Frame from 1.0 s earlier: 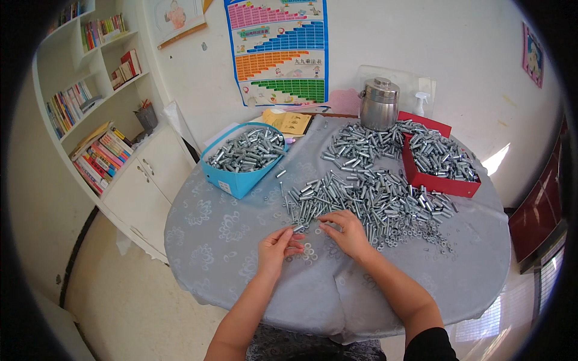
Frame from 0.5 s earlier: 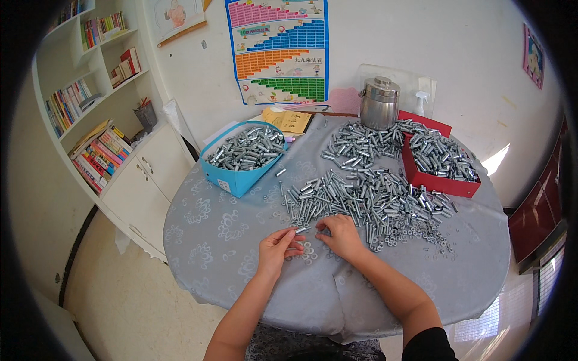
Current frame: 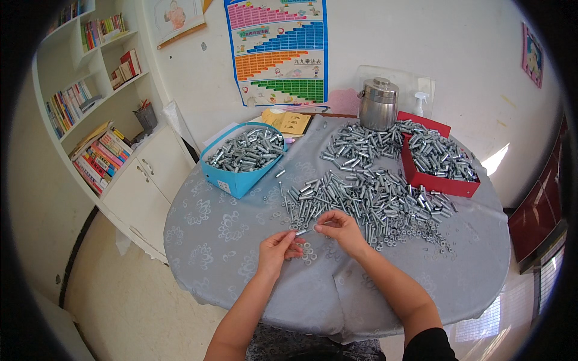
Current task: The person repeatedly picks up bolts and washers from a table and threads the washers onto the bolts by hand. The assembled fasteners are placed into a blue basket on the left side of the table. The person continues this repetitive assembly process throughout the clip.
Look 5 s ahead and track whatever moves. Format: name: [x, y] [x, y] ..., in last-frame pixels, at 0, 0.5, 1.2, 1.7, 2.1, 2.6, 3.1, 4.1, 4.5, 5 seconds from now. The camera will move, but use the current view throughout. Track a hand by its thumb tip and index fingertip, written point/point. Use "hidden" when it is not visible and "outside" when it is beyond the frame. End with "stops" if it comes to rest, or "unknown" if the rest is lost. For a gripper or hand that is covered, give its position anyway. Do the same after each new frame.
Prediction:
silver expansion bolt with sleeve: [300, 233] [303, 235] [301, 235] [304, 236] [287, 228] [286, 227] [292, 229] [289, 229] [283, 226] [248, 183]
small hex nut: hidden hidden hidden hidden hidden [304, 229] [300, 225] [298, 226] [288, 223] hidden
left hand: [291, 233]/[297, 232] [294, 235]/[300, 237] [292, 234]/[298, 236] [294, 236]/[301, 237] [278, 228]/[284, 229] [277, 228]/[283, 229] [282, 231]/[288, 231] [279, 230]/[284, 229] [273, 228]/[277, 227] [245, 187]/[244, 183]
right hand: [319, 227]/[320, 222] [315, 234]/[313, 228] [323, 229]/[323, 227] [320, 228]/[315, 227] [314, 234]/[314, 228] [305, 233]/[307, 227] [305, 228]/[301, 221] [307, 224]/[302, 231] [309, 224]/[310, 230] [343, 215]/[344, 212]

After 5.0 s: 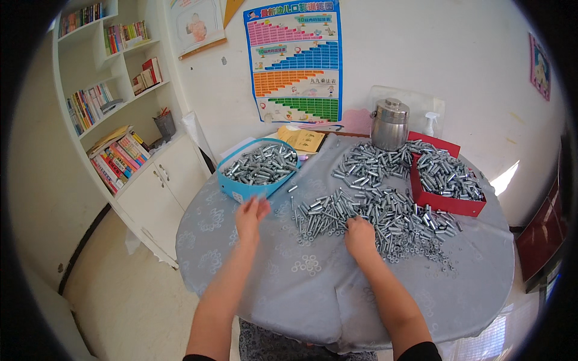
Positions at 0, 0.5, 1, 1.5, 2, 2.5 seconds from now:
silver metal sleeve: hidden hidden [304, 211] [293, 237] [279, 234] [302, 245]
silver threaded bolt: hidden hidden [347, 218] [318, 238] [286, 272] [306, 239]
left hand: [258, 200]/[257, 195] [309, 214]/[307, 208] [306, 217]/[306, 212] [294, 241]/[292, 234] [280, 236]/[277, 231] [303, 250]/[302, 242]
right hand: [350, 231]/[351, 228] [346, 232]/[350, 228] [344, 227]/[347, 216] [319, 242]/[315, 236] [293, 271]/[287, 263] [309, 237]/[312, 226]

